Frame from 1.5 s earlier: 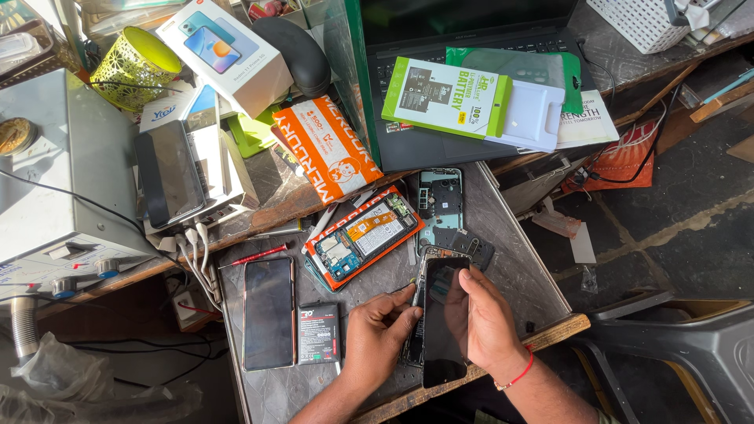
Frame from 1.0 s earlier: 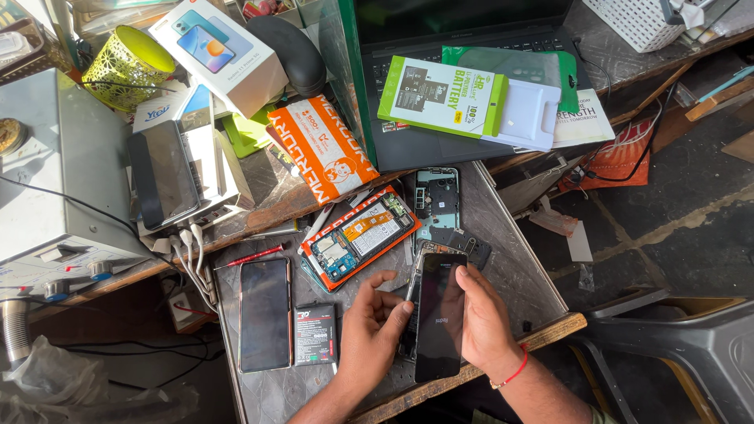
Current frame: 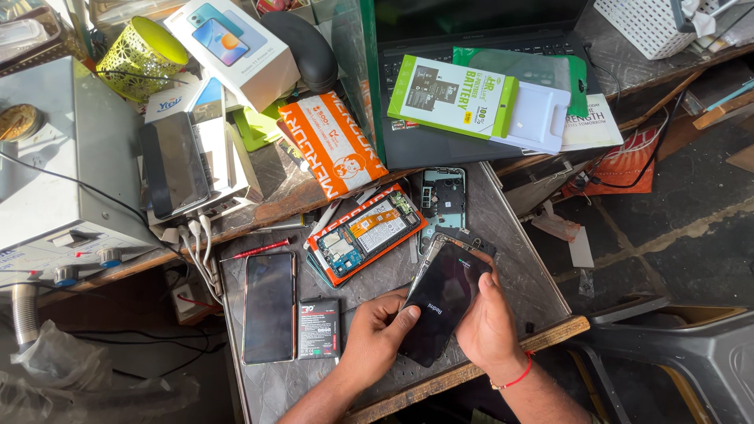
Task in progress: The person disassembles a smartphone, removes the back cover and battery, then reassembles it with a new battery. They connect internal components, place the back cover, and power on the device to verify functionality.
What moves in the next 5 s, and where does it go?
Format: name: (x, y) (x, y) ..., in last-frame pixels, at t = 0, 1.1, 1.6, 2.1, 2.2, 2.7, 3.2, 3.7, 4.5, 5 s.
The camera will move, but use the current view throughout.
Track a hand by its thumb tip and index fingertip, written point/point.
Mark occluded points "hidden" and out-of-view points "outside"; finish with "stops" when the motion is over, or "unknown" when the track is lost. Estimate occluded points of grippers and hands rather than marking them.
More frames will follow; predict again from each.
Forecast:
black Redmi smartphone with loose screen: (441, 302) (390, 355) (375, 385) (356, 350) (355, 345) (353, 297) (354, 278) (359, 298) (341, 322) (344, 319)
left hand: (417, 310)/(422, 327) (368, 346)/(374, 343) (360, 363)/(365, 350) (361, 340)/(348, 333) (362, 335)/(354, 326) (258, 227)/(278, 213) (308, 266)/(317, 231) (338, 300)/(306, 236) (346, 307)/(252, 249) (362, 314)/(244, 253)
right hand: (487, 273)/(462, 248) (460, 266)/(409, 314) (392, 341)/(360, 401) (393, 329)/(344, 361) (386, 328)/(336, 355) (391, 287)/(314, 290) (392, 260)/(329, 290) (406, 278)/(339, 316) (384, 308)/(334, 345) (385, 305)/(339, 345)

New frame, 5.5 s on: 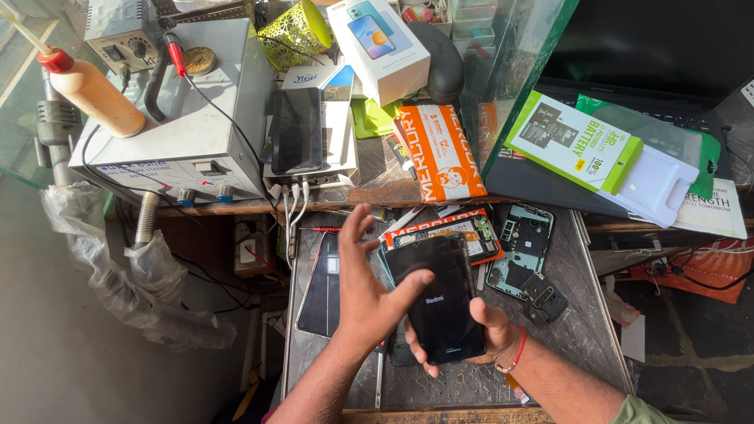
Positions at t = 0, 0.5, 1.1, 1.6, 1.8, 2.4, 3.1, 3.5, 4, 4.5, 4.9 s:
black Redmi smartphone with loose screen: (435, 299) (442, 294) (439, 291) (441, 295) (440, 295) (443, 272) (448, 283) (449, 287) stops
left hand: (428, 274)/(357, 207) (401, 260)/(402, 263) (405, 252)/(407, 253) (409, 259)/(404, 236) (408, 259)/(402, 237) (402, 242)/(397, 215) (407, 275)/(410, 254) (411, 279)/(415, 256) (416, 284)/(419, 259) stops
right hand: (483, 298)/(410, 313) (492, 294)/(408, 293) (482, 271)/(404, 289) (483, 273)/(408, 292) (481, 272)/(409, 292) (488, 256)/(410, 267) (492, 273)/(417, 279) (496, 277)/(421, 283) (499, 279)/(420, 288) (501, 282)/(421, 285) (502, 284)/(423, 287)

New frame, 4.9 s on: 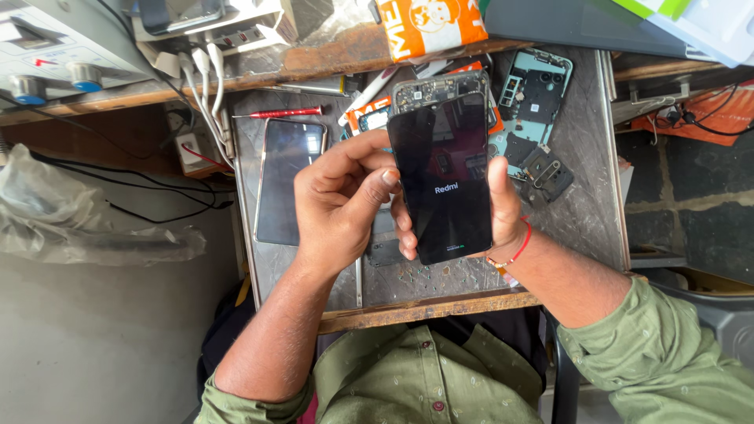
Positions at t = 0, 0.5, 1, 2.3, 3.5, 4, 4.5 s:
black Redmi smartphone with loose screen: (443, 174) (448, 175) (445, 179) (436, 189) (415, 153) (428, 173) (436, 188)
left hand: (392, 176)/(394, 140) (393, 177)/(394, 137) (394, 178)/(402, 137) (374, 173)/(389, 155) (419, 177)/(386, 131) (403, 190)/(391, 129) (376, 205)/(391, 135)
right hand: (513, 160)/(401, 173) (514, 153)/(404, 170) (507, 152)/(401, 168) (500, 174)/(392, 183) (420, 200)/(403, 157) (452, 196)/(416, 176) (481, 212)/(422, 178)

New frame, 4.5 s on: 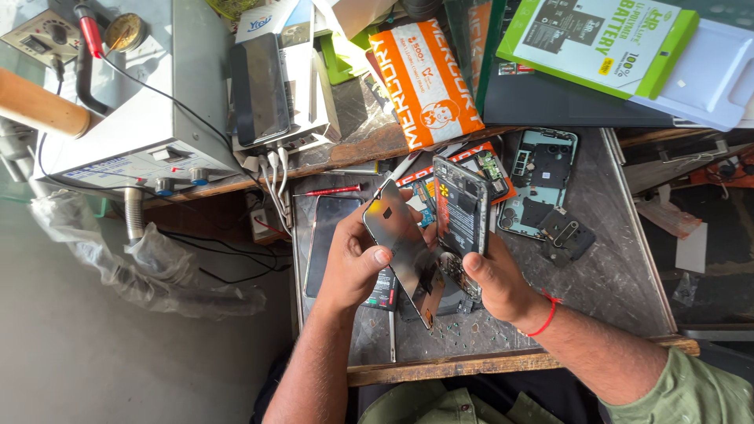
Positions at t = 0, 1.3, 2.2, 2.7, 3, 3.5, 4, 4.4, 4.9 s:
black Redmi smartphone with loose screen: (438, 241) (440, 240) (423, 234) (423, 250) (419, 272) (407, 287) (408, 283) (407, 282) (415, 268)
left hand: (386, 255)/(404, 201) (380, 248)/(403, 205) (427, 245)/(397, 199) (417, 238)/(390, 196) (381, 227)/(377, 195) (385, 228)/(381, 230) (379, 215)/(374, 224) (368, 211)/(369, 222) (312, 201)/(329, 214)
right hand: (472, 259)/(431, 234) (496, 242)/(429, 229) (412, 294)/(412, 213) (437, 274)/(405, 249) (457, 284)/(398, 280) (432, 292)/(399, 296) (431, 286)/(403, 298) (432, 286)/(404, 298) (441, 268)/(397, 275)

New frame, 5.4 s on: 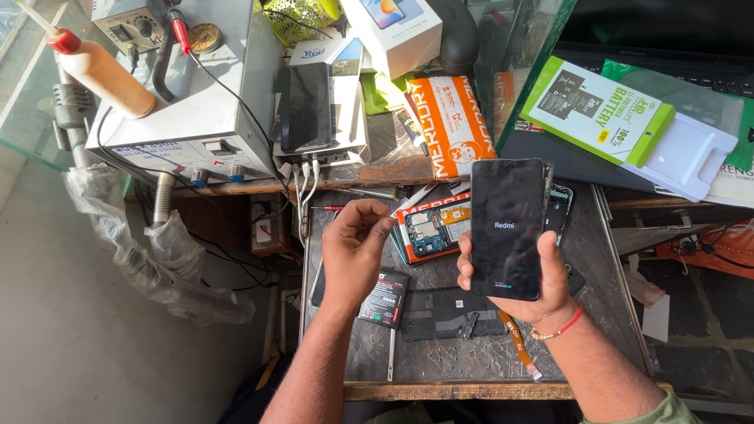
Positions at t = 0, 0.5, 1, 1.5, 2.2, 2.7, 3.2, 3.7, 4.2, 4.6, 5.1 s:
black Redmi smartphone with loose screen: (508, 228) (518, 225) (515, 228) (476, 245) (467, 248) (465, 250) (462, 253) (460, 252) (460, 252) (458, 250) (462, 256)
left hand: (390, 220)/(387, 214) (375, 210)/(369, 194) (389, 216)/(386, 229) (421, 231)/(422, 221) (431, 234)/(434, 233) (435, 238)/(437, 243) (436, 238)/(435, 241) (433, 241)/(433, 219) (433, 240)/(431, 216) (431, 243)/(431, 217) (430, 242)/(437, 220)
right hand: (557, 234)/(474, 224) (568, 232)/(486, 219) (565, 233)/(481, 227) (523, 240)/(450, 239) (509, 244)/(437, 245) (513, 243)/(438, 247) (506, 236)/(436, 249) (505, 236)/(433, 251) (504, 235)/(431, 249) stops

